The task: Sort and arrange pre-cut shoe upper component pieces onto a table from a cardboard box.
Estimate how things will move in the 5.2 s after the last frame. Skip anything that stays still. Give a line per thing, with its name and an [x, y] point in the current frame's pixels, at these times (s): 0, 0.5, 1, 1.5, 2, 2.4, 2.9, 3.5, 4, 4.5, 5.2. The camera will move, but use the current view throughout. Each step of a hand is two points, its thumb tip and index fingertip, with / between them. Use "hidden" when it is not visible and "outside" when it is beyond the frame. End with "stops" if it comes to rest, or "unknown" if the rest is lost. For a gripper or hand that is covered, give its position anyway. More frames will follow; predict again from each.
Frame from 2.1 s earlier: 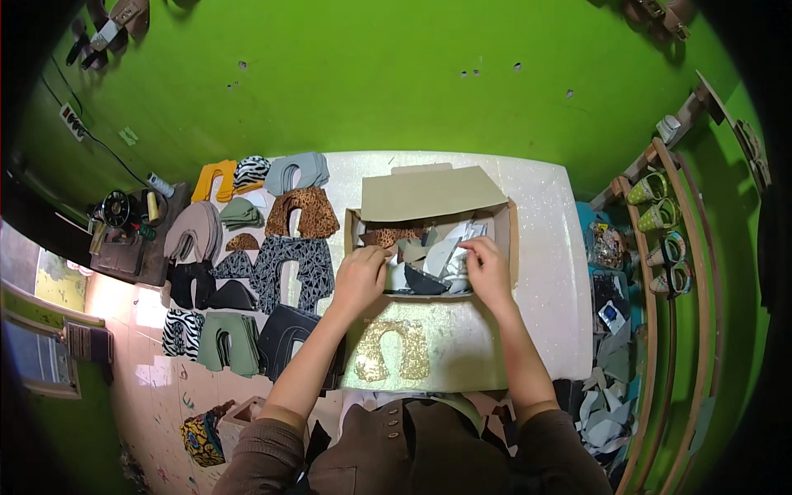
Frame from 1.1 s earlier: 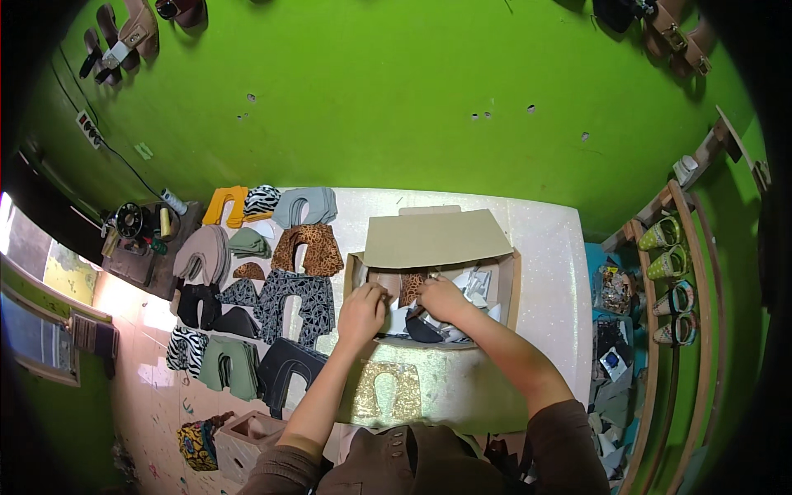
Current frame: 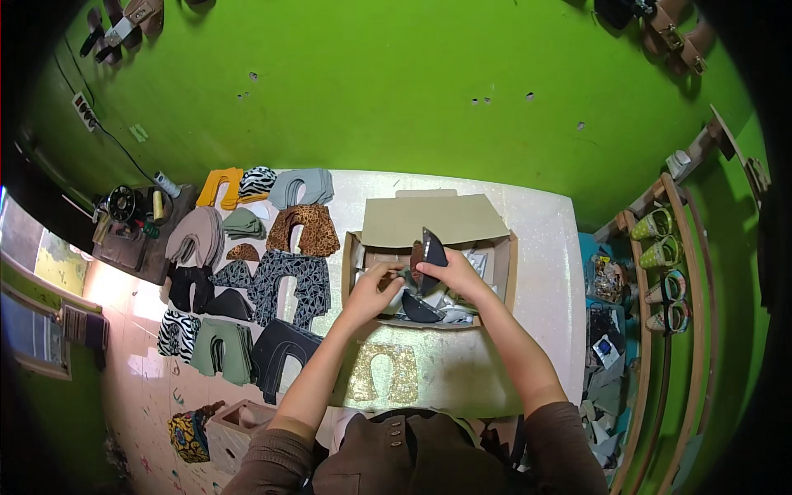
leopard-print half-moon piece: [417, 260] [394, 269] [397, 275] [407, 295] [411, 312] [407, 320] [394, 332] [308, 322] [242, 294] [248, 251] [252, 251]
dark brown half-moon piece: [433, 252] [449, 273] [442, 286] [441, 284] hidden hidden hidden hidden hidden hidden hidden
left hand: [401, 280]/[399, 268] [393, 276]/[396, 278] [391, 274]/[399, 267] [396, 271]/[414, 286] [412, 289]/[426, 303] [419, 325]/[423, 311] [401, 335]/[404, 319] [319, 332]/[328, 323] [247, 307]/[247, 288] [241, 261]/[239, 245] [244, 259]/[250, 244]
right hand: [418, 269]/[419, 261] [446, 275]/[440, 262] [447, 289]/[441, 281] [453, 282]/[447, 266] [432, 301]/[416, 287] [426, 321]/[423, 308] [410, 338]/[405, 324] [324, 336]/[315, 324] [261, 291]/[261, 283] [264, 253]/[267, 243] [267, 263]/[261, 253]

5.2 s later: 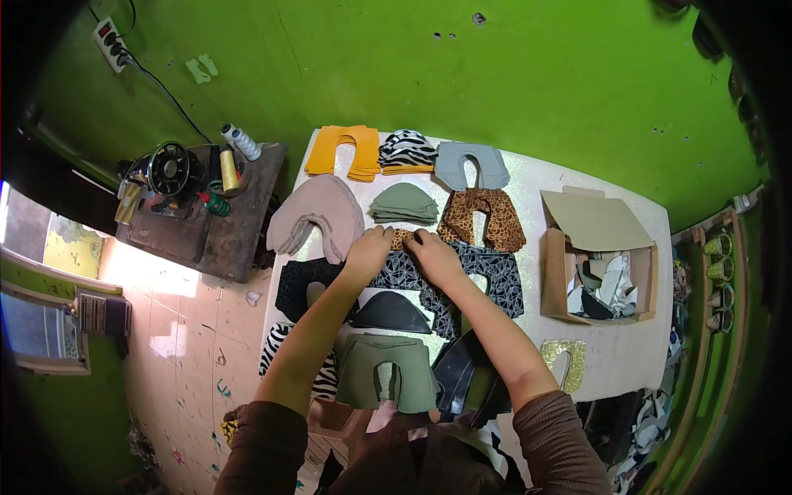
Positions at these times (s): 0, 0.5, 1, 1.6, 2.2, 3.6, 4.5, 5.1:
leopard-print half-moon piece with black backing: [594, 307] [594, 307] [594, 307] [576, 298] [575, 297] [599, 308] [594, 326] [558, 327]
left hand: [381, 248]/[388, 228] [388, 256]/[396, 240] [521, 309]/[531, 299] [586, 302]/[586, 296] [583, 293]/[580, 286] [592, 310]/[590, 308] [580, 327]/[580, 317] [547, 328]/[544, 319]
right hand: [421, 255]/[410, 241] [423, 257]/[414, 243] [531, 314]/[535, 311] [578, 308]/[581, 290] [577, 310]/[572, 289] [604, 315]/[603, 297] [592, 335]/[596, 315] [568, 331]/[565, 311]

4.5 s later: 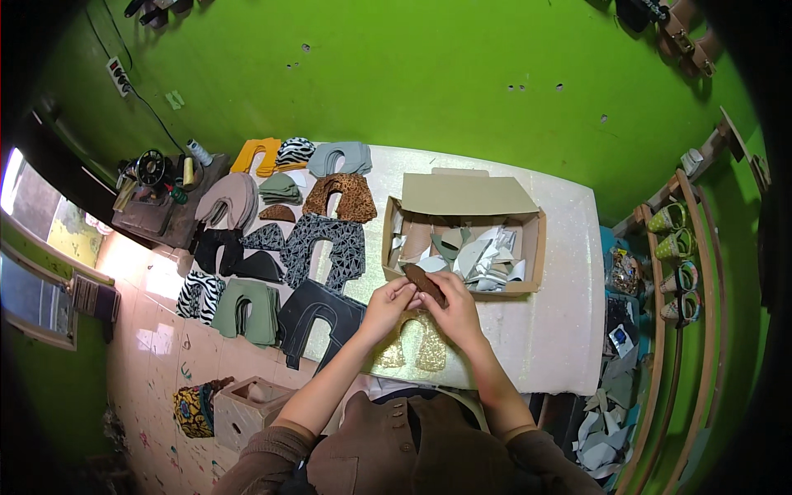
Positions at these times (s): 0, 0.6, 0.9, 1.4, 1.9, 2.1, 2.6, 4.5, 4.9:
leopard-print half-moon piece with black backing: [423, 283] [374, 279] [328, 268] [279, 215] stops
left hand: [414, 287]/[420, 280] [370, 282]/[374, 276] [321, 275]/[325, 264] [274, 222]/[276, 212] [277, 223]/[281, 213] [278, 227]/[284, 218] [282, 266]/[287, 254] [426, 248]/[431, 245] [435, 253]/[437, 251]
right hand: [426, 296]/[431, 275] [393, 287]/[394, 268] [346, 270]/[343, 256] [296, 220]/[300, 216] [296, 224]/[296, 217] [294, 231]/[292, 223] [311, 263]/[308, 254] [490, 248]/[486, 243] [477, 259]/[475, 246]

